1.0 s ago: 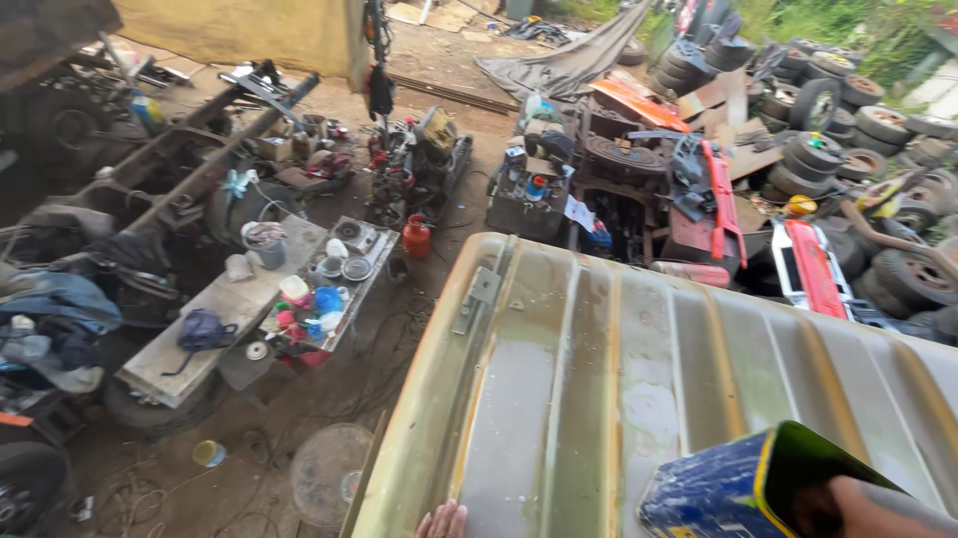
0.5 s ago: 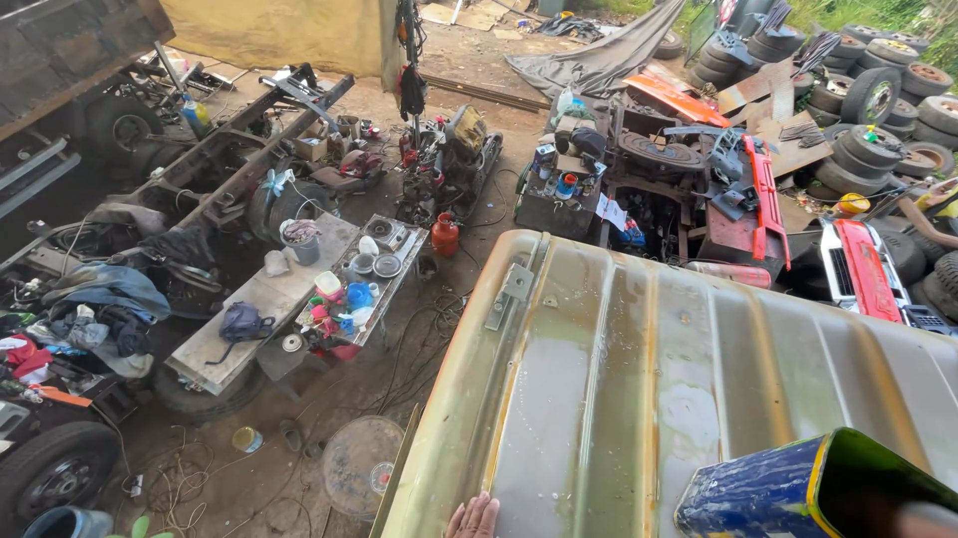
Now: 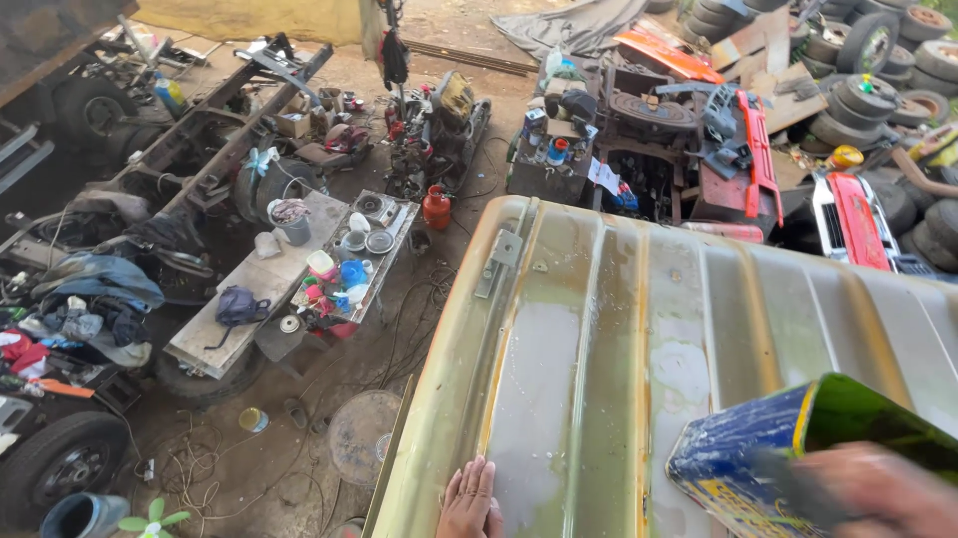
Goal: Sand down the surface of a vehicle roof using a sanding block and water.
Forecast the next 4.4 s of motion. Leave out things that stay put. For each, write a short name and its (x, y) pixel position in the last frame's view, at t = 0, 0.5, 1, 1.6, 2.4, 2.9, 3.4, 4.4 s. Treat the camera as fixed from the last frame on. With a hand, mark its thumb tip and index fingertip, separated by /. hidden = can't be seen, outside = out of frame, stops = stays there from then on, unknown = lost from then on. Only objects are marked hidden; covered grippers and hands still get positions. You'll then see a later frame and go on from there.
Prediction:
black sanding block: (796, 487) (528, 503) outside (548, 492) (528, 496) (512, 499) (503, 522) (489, 526)
left hand: (487, 505)/(485, 467) (471, 506)/(469, 465) (458, 497)/(463, 464) (458, 508)/(464, 479) stops
right hand: (883, 442)/(829, 437) (519, 529)/(517, 499) outside (490, 537)/(504, 495) unknown

